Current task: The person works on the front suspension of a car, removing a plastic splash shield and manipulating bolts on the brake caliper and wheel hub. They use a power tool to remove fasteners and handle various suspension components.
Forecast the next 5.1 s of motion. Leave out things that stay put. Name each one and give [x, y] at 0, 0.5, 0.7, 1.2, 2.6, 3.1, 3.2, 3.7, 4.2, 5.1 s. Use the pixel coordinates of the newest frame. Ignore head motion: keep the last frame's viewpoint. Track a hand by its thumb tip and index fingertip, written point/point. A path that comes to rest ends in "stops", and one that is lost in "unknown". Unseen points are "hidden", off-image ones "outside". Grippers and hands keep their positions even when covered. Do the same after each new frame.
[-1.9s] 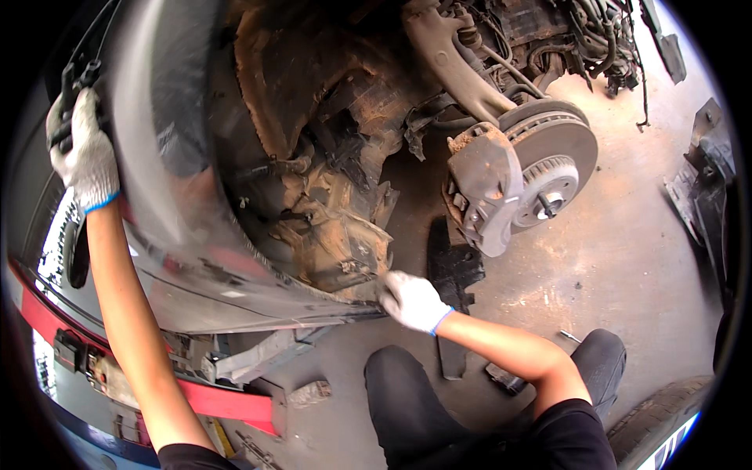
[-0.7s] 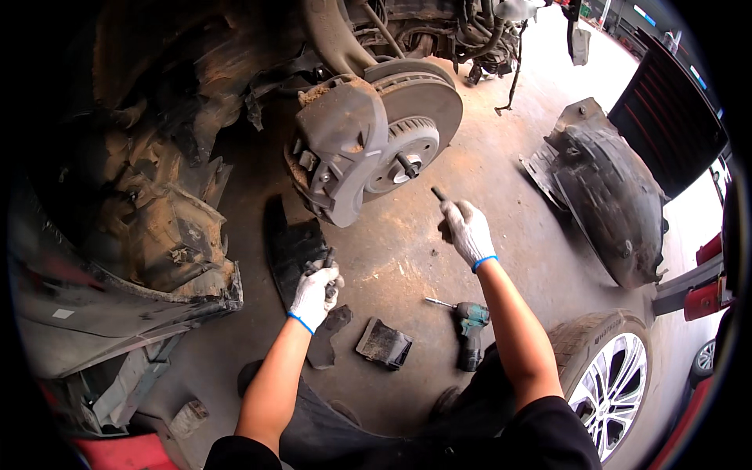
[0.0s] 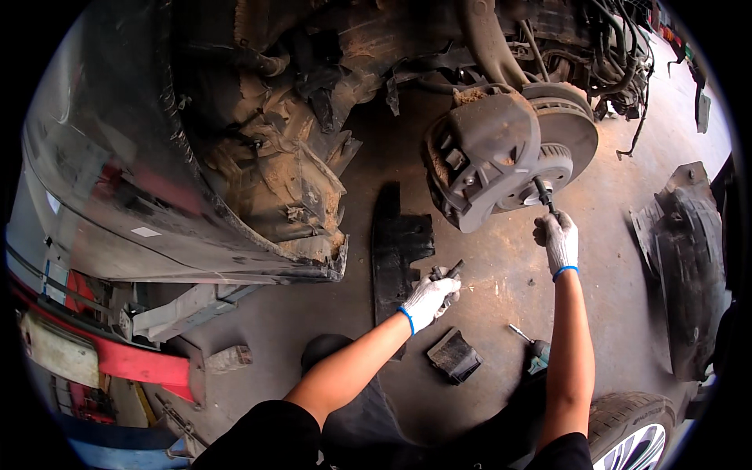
dark wheel bolt: [544, 194] [544, 194] [551, 198] [553, 203] [554, 201] [552, 201] [553, 202] [553, 202] [554, 200] [554, 207]
left hand: [457, 283]/[455, 282] [457, 286]/[456, 285] [460, 285]/[459, 284] [451, 285]/[450, 280] [449, 283]/[448, 281] [449, 283]/[449, 279] [451, 283]/[450, 279] [453, 283]/[454, 279] [456, 278]/[462, 273] [457, 268]/[467, 257]
right hand: [550, 214]/[545, 214] [559, 208]/[541, 220] [559, 211]/[545, 217] [558, 210]/[546, 216] [564, 201]/[548, 210] [559, 206]/[549, 210] [559, 205]/[547, 211] [558, 208]/[544, 214] [559, 206]/[546, 214] [486, 258]/[492, 254]

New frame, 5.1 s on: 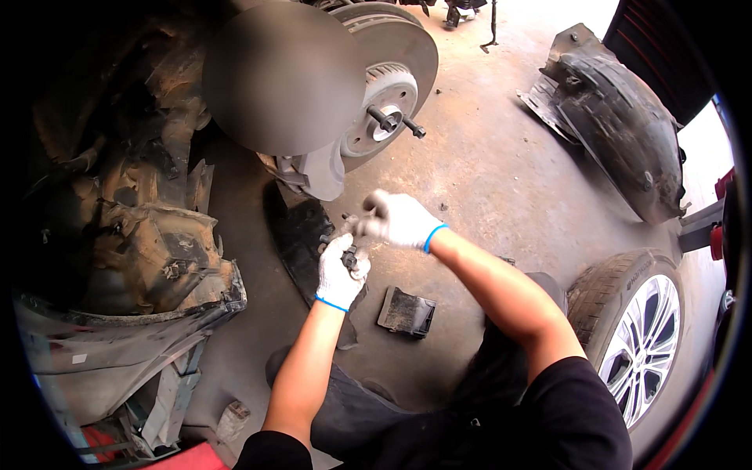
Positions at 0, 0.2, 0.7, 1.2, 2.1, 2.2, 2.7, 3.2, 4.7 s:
dark wheel bolt: [351, 226] [349, 221] [387, 151] stops
left hand: [346, 236]/[354, 220] [351, 238]/[356, 217] [354, 241]/[358, 231] [363, 243]/[368, 233] [361, 243]/[365, 235] [362, 243]/[366, 235] [361, 244]/[366, 236] [359, 245]/[364, 238] [331, 229]/[356, 243]
right hand: [367, 213]/[375, 204] [361, 227]/[369, 214] [387, 160]/[393, 164] [395, 148]/[388, 158] [399, 151]/[396, 154] [400, 152]/[396, 156] [404, 151]/[398, 159] [401, 149]/[394, 161] [391, 153]/[396, 160]

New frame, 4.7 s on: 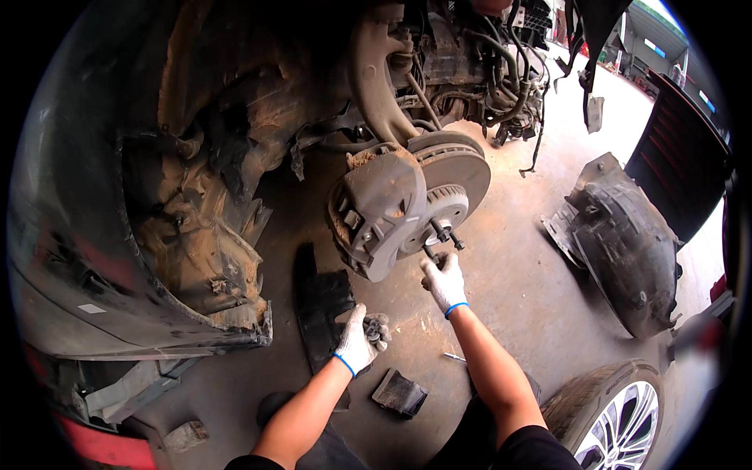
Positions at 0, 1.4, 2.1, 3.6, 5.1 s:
dark wheel bolt: hidden hidden [384, 312] [459, 223] [461, 222]
left hand: [361, 305]/[380, 322] [377, 315]/[387, 322] [372, 302]/[383, 321] [370, 305]/[388, 316] [374, 308]/[392, 319]
right hand: [431, 256]/[431, 262] [436, 251]/[425, 265] [384, 319]/[385, 308] [463, 230]/[464, 233] [468, 229]/[459, 234]

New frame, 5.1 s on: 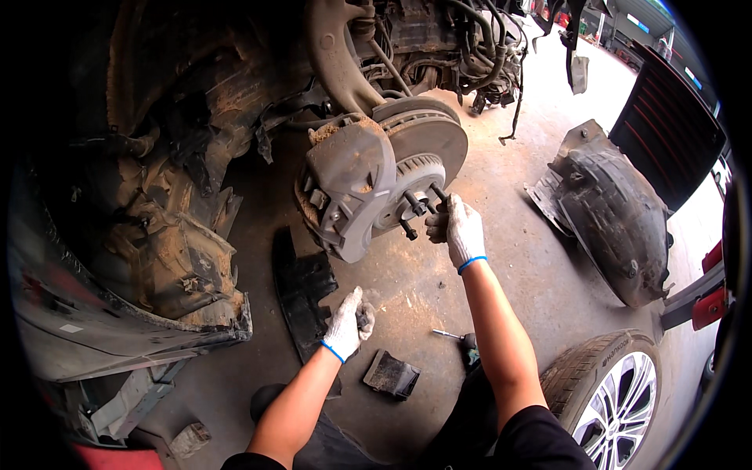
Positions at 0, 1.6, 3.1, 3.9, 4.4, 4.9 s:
dark wheel bolt: [361, 314] [354, 313] [365, 303] [374, 303] [364, 298] [366, 283]
left hand: [355, 290]/[374, 299] [345, 288]/[369, 299] [374, 301]/[376, 303] [378, 304]/[381, 304] [364, 296]/[370, 304] [366, 293]/[371, 306]
right hand: [447, 200]/[439, 206] [448, 192]/[439, 205] [457, 186]/[442, 204] [444, 194]/[441, 203] [413, 236]/[414, 248] [377, 292]/[383, 287]

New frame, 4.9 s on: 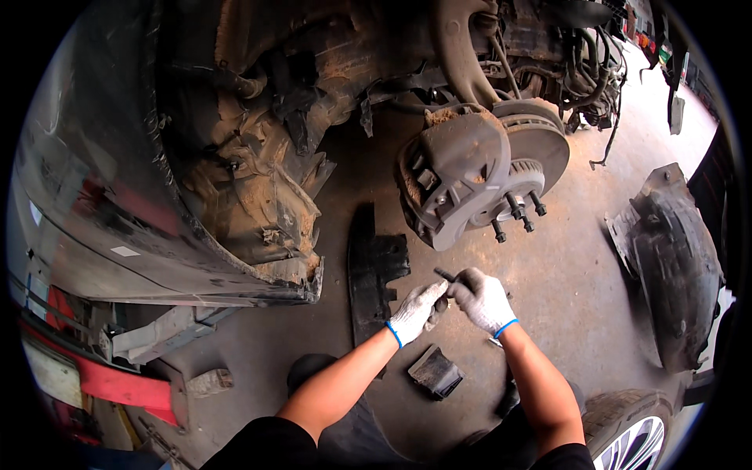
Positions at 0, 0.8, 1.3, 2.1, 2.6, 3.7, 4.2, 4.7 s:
dark wheel bolt: [445, 275] [501, 217] [478, 219] [479, 222] [491, 226] stops
left hand: [442, 285]/[443, 299] [430, 287]/[435, 287] [440, 293]/[437, 296] [443, 295]/[443, 298] [448, 296]/[449, 297] [460, 297]/[464, 297] stops
right hand: [454, 287]/[461, 283] [505, 229]/[504, 235] [482, 240]/[489, 232] [480, 238]/[483, 230] [489, 240]/[491, 237] [502, 228]/[487, 235] stops

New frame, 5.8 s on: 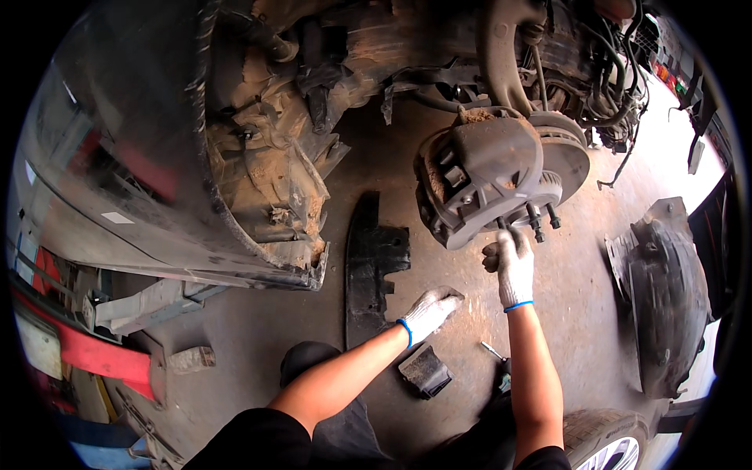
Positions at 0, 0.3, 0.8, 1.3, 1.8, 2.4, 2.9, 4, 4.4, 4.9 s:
black plastic splash shield: [371, 263] [371, 263] [371, 263] [371, 263] [371, 263] [371, 263] [371, 263] [376, 286] [395, 294] [372, 295]
left hand: [460, 301]/[461, 301] [457, 301]/[459, 303] [448, 291]/[451, 299] [438, 285]/[447, 289] [440, 288]/[447, 289] [443, 288]/[447, 294] [439, 292]/[446, 293] [385, 258]/[386, 258] [394, 270]/[381, 282] [387, 278]/[373, 281]
right hand: [507, 232]/[499, 235] [511, 231]/[497, 239] [502, 231]/[499, 238] [501, 230]/[496, 243] [504, 228]/[494, 239] [512, 226]/[493, 240] [510, 225]/[491, 243] [435, 309]/[441, 317] [417, 304]/[422, 301] [404, 332]/[414, 327]

